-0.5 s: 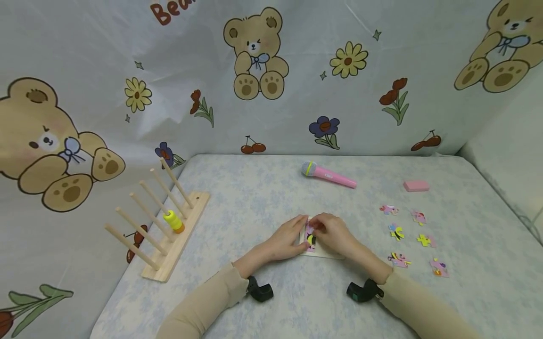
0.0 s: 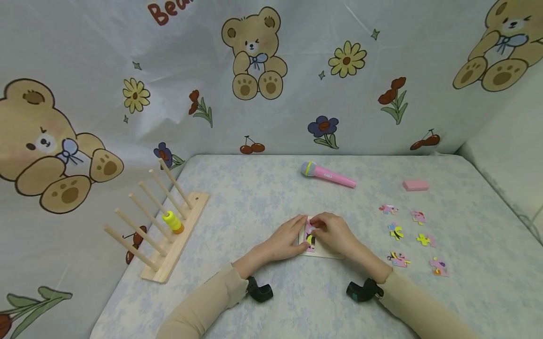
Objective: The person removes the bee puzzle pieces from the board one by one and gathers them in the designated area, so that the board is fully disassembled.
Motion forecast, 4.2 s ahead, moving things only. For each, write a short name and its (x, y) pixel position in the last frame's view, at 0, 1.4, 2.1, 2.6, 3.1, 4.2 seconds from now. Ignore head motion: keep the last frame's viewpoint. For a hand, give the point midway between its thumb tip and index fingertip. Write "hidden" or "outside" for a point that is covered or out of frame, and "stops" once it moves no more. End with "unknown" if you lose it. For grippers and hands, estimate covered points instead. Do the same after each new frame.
pink and white puzzle piece: (310, 227) (312, 220) (360, 207) stops
puzzle piece with yellow and black bee stripes: (311, 239) (311, 239) (311, 239) (311, 239) (311, 239) (318, 226)
right hand: (315, 228) (321, 221) (367, 207) (342, 210) (315, 231) (322, 227)

